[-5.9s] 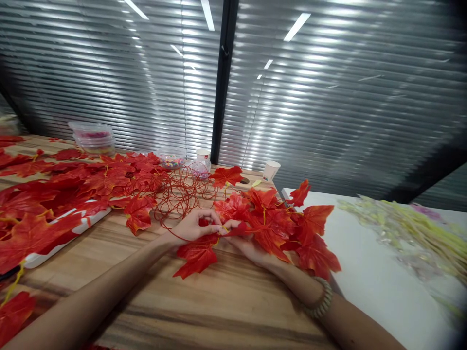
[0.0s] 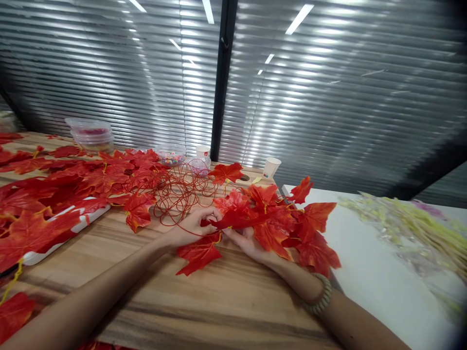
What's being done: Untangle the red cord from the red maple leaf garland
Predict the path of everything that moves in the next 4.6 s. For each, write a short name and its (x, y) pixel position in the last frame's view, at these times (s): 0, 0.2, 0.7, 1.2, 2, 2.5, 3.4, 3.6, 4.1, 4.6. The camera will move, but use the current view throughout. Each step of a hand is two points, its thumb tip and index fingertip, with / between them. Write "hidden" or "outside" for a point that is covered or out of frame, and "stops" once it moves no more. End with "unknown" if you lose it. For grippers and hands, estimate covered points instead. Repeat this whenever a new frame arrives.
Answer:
left hand: (220, 230)/(221, 225) (220, 229)/(220, 226) (219, 228)/(216, 225) (222, 231)/(216, 225) (225, 226)/(228, 218) (226, 226)/(228, 218) (222, 230)/(228, 226) stops

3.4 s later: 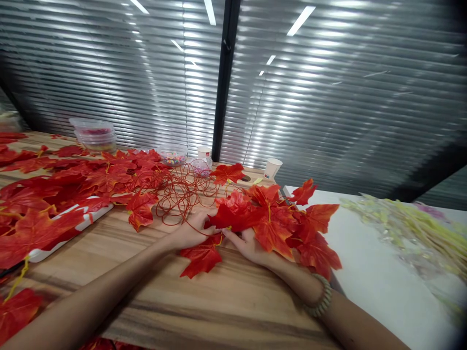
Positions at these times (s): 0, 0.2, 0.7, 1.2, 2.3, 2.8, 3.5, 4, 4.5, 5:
left hand: (224, 230)/(230, 226) (218, 230)/(228, 229) (220, 230)/(229, 228) (218, 230)/(230, 228) (217, 231)/(219, 235) (216, 233)/(218, 236) (216, 237)/(217, 236) (217, 236)/(219, 236) stops
right hand: (224, 229)/(220, 226) (224, 231)/(222, 234) (224, 230)/(222, 229) (224, 230)/(220, 228) (223, 231)/(222, 239) (223, 233)/(220, 234) (223, 235)/(225, 241) stops

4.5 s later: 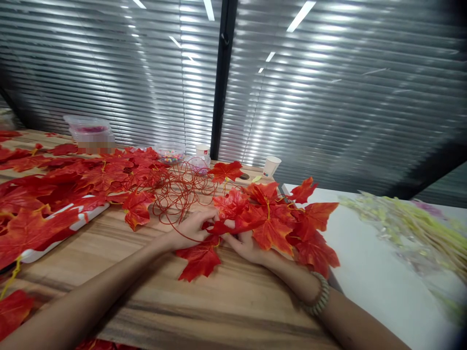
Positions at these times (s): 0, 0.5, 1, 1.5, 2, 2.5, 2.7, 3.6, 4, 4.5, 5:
left hand: (214, 232)/(216, 232) (216, 233)/(215, 231) (214, 234)/(216, 232) (217, 230)/(216, 233) (214, 231)/(217, 231) (213, 225)/(225, 221) (216, 226)/(225, 223) (219, 227)/(222, 227) (226, 228)/(230, 223) (224, 226)/(228, 216) (225, 225)/(227, 212)
right hand: (220, 232)/(220, 240) (222, 231)/(220, 238) (220, 232)/(223, 240) (220, 234)/(223, 240) (222, 230)/(219, 236) (223, 225)/(220, 235) (224, 225)/(220, 237) (221, 226)/(221, 235) (215, 242)/(219, 228) (222, 231)/(219, 231) (225, 228)/(223, 232)

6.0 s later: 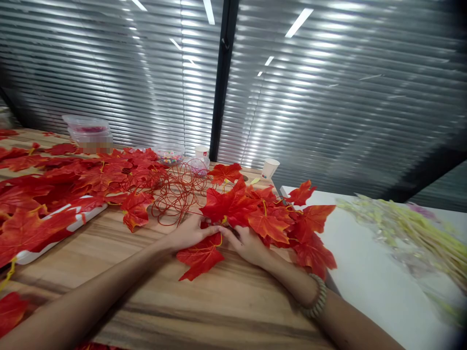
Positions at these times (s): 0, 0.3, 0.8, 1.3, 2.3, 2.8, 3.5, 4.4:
left hand: (224, 228)/(226, 215) (224, 228)/(226, 217) (223, 228)/(226, 220) (224, 228)/(226, 222) (222, 229)/(226, 221) (221, 230)/(227, 223) (221, 230)/(228, 223) (220, 230)/(223, 228)

